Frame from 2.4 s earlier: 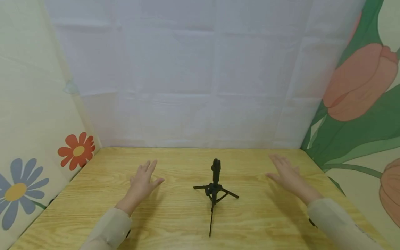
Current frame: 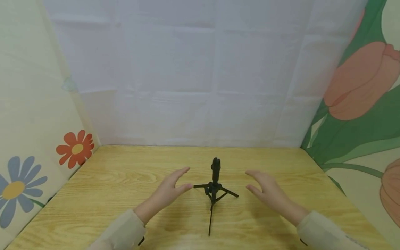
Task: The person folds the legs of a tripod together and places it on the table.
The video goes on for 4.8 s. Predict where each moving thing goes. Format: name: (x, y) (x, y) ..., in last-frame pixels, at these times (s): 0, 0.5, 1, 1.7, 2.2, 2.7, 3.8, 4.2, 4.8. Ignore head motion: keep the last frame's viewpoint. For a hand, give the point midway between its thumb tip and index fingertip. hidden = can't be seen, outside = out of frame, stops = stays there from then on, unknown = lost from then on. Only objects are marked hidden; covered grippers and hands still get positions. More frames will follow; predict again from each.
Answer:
left hand: (185, 175) (191, 176) (196, 174) (201, 172) (204, 170) (206, 167) (212, 164) stops
right hand: (239, 179) (234, 183) (231, 185) (226, 186) (224, 186) (222, 186) (217, 189) stops

